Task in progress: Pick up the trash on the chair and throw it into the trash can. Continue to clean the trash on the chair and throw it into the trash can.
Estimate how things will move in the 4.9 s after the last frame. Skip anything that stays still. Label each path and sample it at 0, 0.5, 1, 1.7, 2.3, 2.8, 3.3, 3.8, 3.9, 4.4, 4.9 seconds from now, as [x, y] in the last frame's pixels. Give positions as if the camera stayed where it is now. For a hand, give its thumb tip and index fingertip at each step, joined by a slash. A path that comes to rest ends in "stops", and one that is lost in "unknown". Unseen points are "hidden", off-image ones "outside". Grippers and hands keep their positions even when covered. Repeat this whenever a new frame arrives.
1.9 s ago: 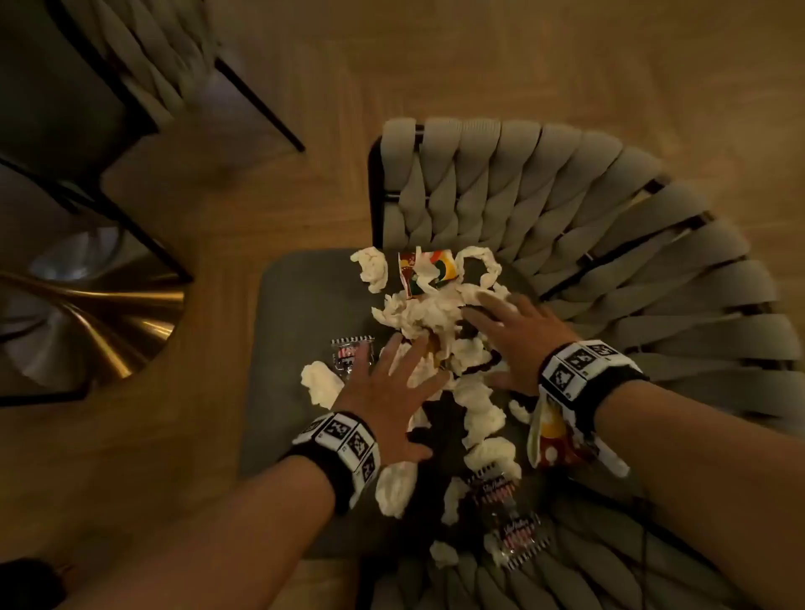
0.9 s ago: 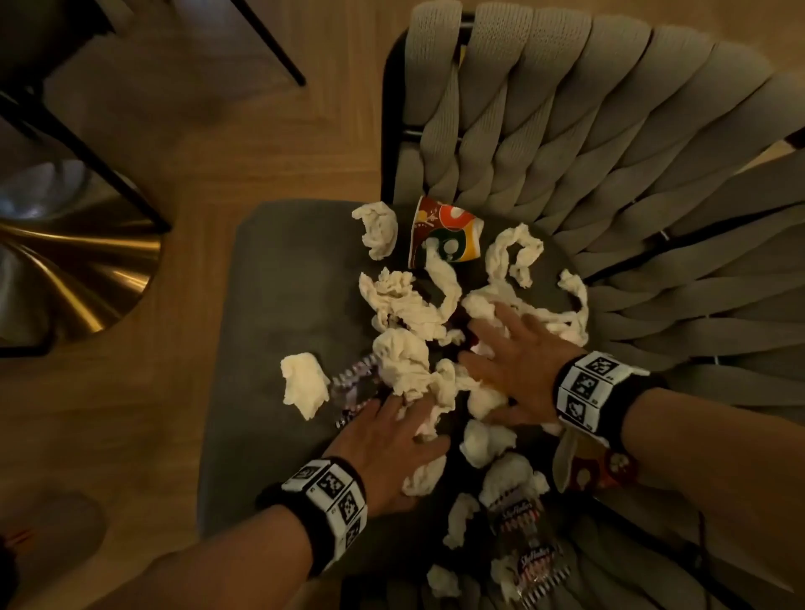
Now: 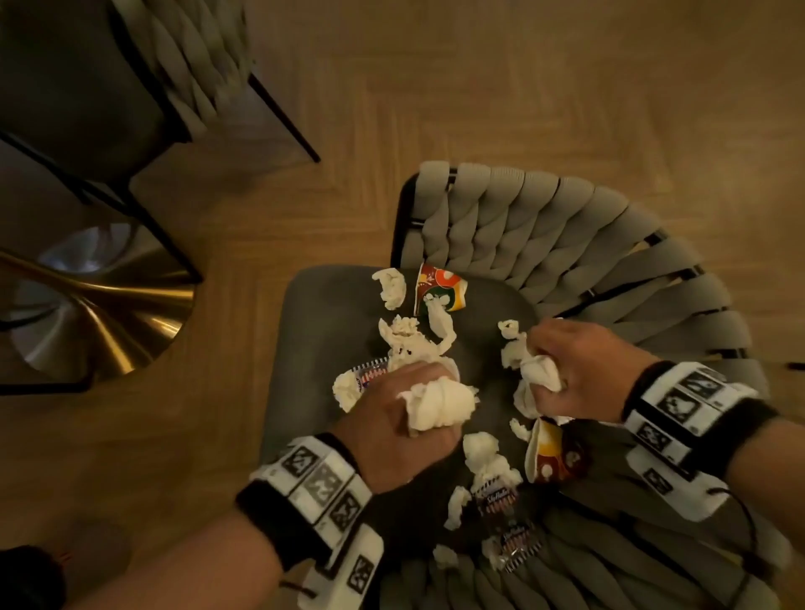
wad of crumpled white tissues: [436, 401] hidden hidden outside [18, 592] stops
bunch of white tissues with a long strip: [538, 374] hidden hidden outside hidden hidden hidden hidden hidden hidden hidden
crushed colorful paper cup with tissues: [440, 289] [440, 289] [440, 289] [440, 289] [440, 289] [440, 289] [440, 289] [440, 289] [440, 289] [435, 330] [446, 336]
clear striped candy wrapper: [371, 374] [371, 374] [371, 374] [371, 374] [371, 374] [371, 374] [371, 374] [371, 374] [371, 374] [371, 374] [426, 363]

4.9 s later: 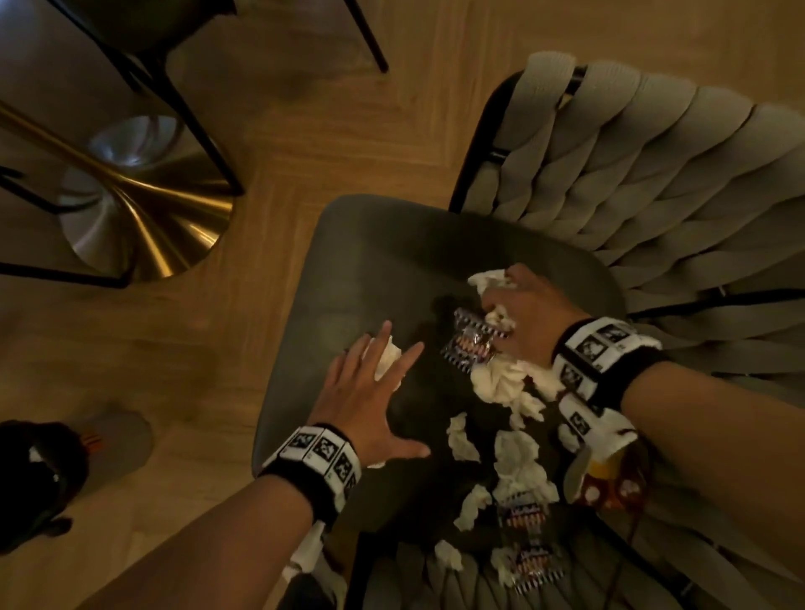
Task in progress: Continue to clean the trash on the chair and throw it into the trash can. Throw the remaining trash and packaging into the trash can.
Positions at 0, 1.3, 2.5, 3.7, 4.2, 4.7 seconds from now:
crushed colorful paper cup with tissues: [501, 308] [518, 332] outside [31, 464] stops
small wad of white tissues: [518, 463] [517, 450] outside outside hidden hidden
clear striped candy wrapper: [470, 340] [396, 346] stops
left hand: [426, 450]/[418, 342] [509, 470]/[535, 437] outside outside outside outside
right hand: [487, 342]/[479, 311] [523, 346]/[520, 326] outside [83, 524]/[53, 538] outside outside

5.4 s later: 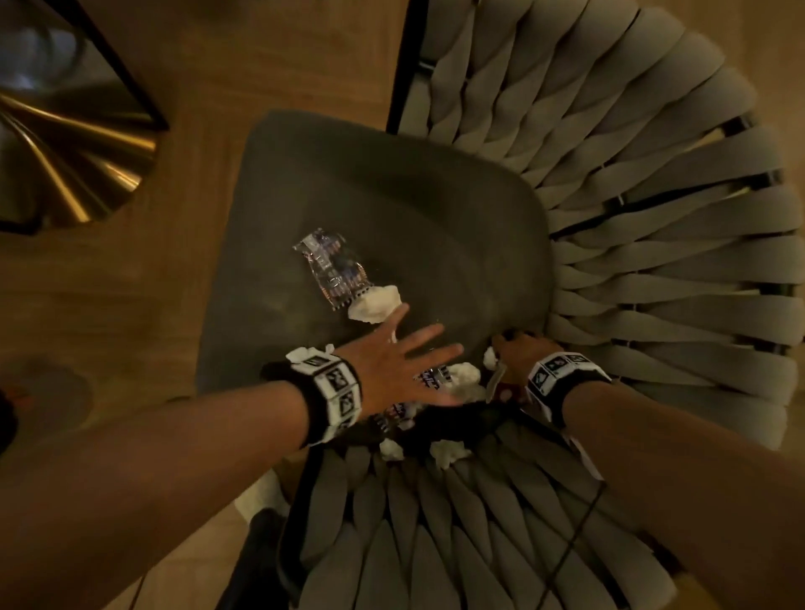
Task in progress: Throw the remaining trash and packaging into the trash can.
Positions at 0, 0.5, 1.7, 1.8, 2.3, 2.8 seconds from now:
striped candy wrapper with tissue: [428, 387] [417, 396] [148, 431] [84, 457] outside outside
flattened red and yellow paper cup: [506, 384] [477, 384] [382, 349] [354, 351] outside outside
clear striped candy wrapper: [333, 268] [333, 268] [364, 300] [331, 296] outside outside
left hand: [369, 401]/[459, 393] [406, 410]/[420, 405] [144, 470]/[141, 439] [81, 499]/[66, 472] outside outside
right hand: [497, 387]/[497, 336] [485, 399]/[456, 358] [360, 355]/[359, 336] [332, 364]/[321, 334] outside outside

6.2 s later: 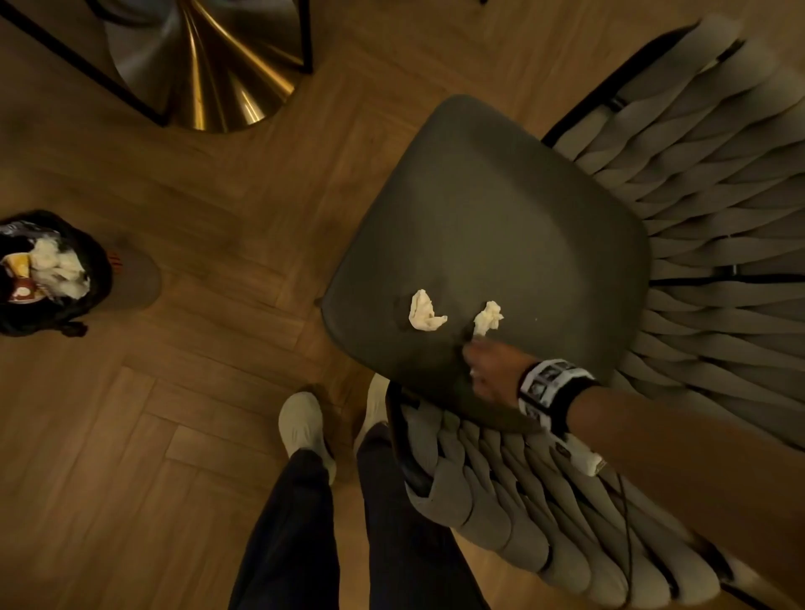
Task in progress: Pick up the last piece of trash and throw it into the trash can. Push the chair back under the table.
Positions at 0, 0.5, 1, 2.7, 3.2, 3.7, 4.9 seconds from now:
grey woven-back chair: [553, 289] [553, 289] [553, 289] [553, 289] [553, 289] [553, 289] [500, 263]

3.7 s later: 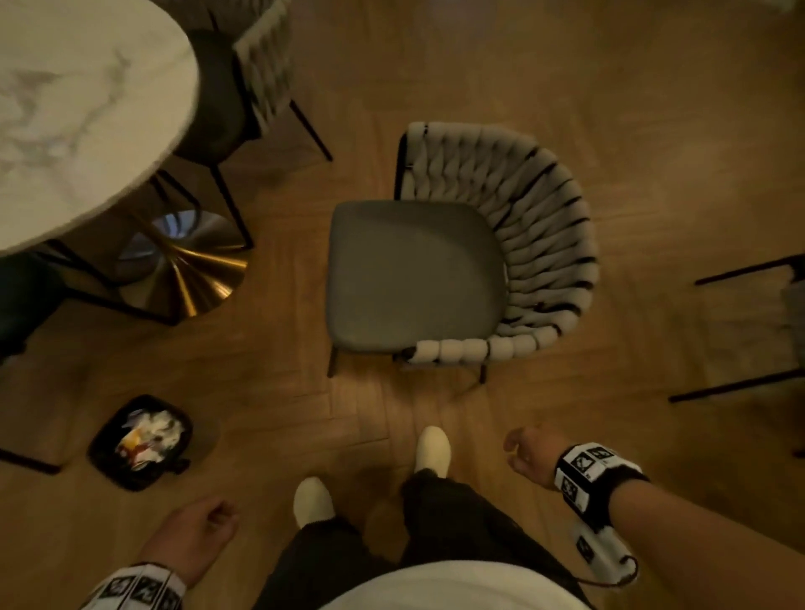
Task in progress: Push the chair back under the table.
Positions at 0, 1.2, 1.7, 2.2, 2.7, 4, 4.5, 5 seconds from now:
grey woven-back chair: [453, 264] [421, 275] [388, 309] [356, 327] [346, 331] [271, 308] [257, 307] [251, 298]
left hand: [236, 531]/[236, 530] [595, 307]/[552, 312] [515, 380]/[475, 381] [448, 423]/[405, 396] [465, 385]/[422, 398] [299, 349]/[271, 368] [280, 341]/[260, 360] [268, 346]/[249, 356]
right hand: [509, 459]/[507, 447] [595, 273]/[556, 260] [536, 350]/[517, 329] [478, 388]/[460, 373] [487, 341]/[480, 315] [334, 304]/[342, 284] [318, 298]/[328, 277] [313, 304]/[307, 284]

